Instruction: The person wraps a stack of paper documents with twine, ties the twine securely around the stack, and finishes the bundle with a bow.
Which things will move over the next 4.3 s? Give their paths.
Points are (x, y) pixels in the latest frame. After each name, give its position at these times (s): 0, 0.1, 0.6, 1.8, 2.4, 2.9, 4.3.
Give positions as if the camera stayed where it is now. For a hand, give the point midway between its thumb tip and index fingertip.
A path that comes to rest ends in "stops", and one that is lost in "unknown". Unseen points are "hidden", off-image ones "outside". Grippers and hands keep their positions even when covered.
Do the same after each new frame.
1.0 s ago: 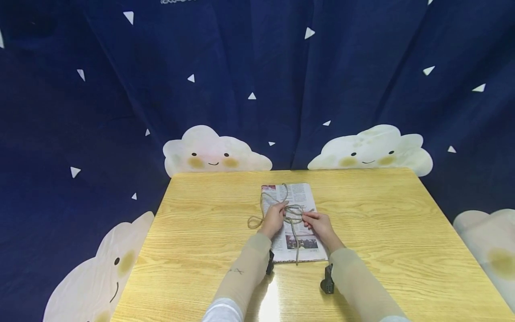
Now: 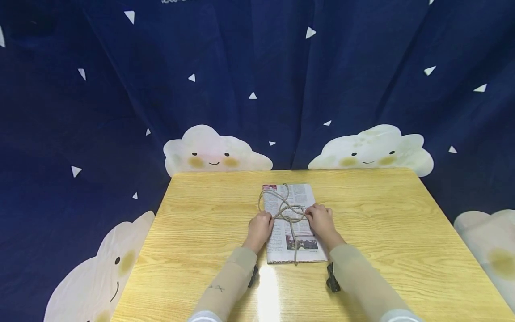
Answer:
left hand: (274, 219) (274, 219) (262, 213) (231, 217) (242, 217) (266, 211) (261, 210)
right hand: (308, 215) (309, 215) (326, 210) (382, 224) (363, 217) (301, 220) (324, 210)

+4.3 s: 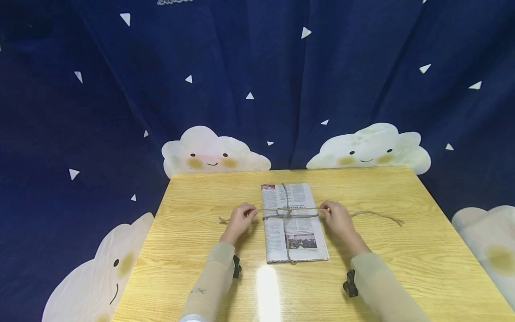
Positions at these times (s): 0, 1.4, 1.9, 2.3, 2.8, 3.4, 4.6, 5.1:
left hand: (260, 210) (260, 217) (276, 218) (280, 219) (280, 215) (275, 216) (265, 218) (264, 219)
right hand: (323, 209) (321, 212) (301, 213) (299, 216) (304, 209) (312, 211) (316, 215) (314, 216)

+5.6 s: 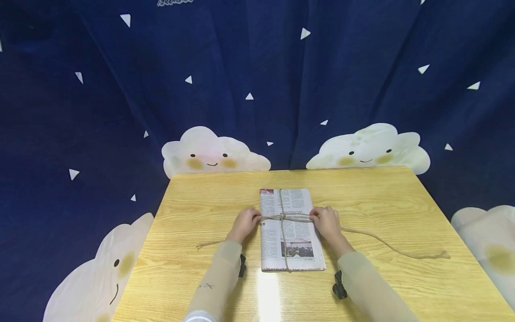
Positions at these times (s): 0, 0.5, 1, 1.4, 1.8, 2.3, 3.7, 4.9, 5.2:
left hand: (263, 216) (273, 205) (278, 208) (278, 210) (280, 211) (282, 208) (286, 215) stops
right hand: (312, 216) (311, 224) (310, 227) (311, 227) (310, 227) (311, 227) (369, 224) (418, 259) (400, 236)

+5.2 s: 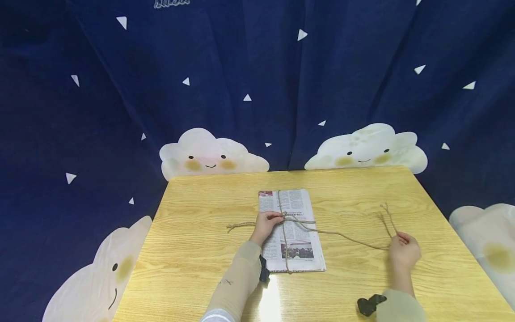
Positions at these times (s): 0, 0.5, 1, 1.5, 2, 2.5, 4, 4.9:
right hand: (399, 236) (342, 211) (302, 209) (298, 211) (327, 217) (313, 216) (314, 223) (305, 215)

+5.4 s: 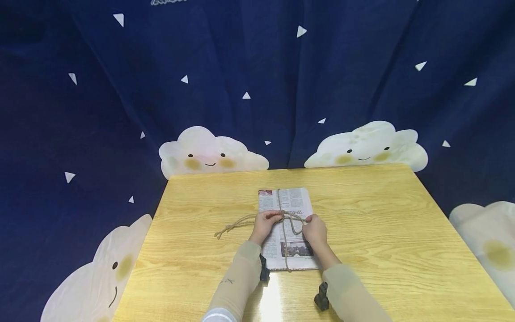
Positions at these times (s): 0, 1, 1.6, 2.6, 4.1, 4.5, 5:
left hand: (283, 215) (284, 214) (286, 215) (267, 205) (247, 206) (253, 206) (255, 199)
right hand: (309, 224) (295, 216) (291, 210) (292, 216) stops

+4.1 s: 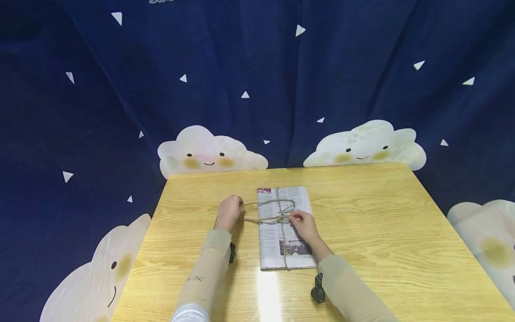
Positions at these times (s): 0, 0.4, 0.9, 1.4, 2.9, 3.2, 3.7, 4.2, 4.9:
left hand: (247, 205) (252, 205) (254, 199) (260, 209) (270, 221) (275, 223) (274, 226) (279, 227) (267, 213)

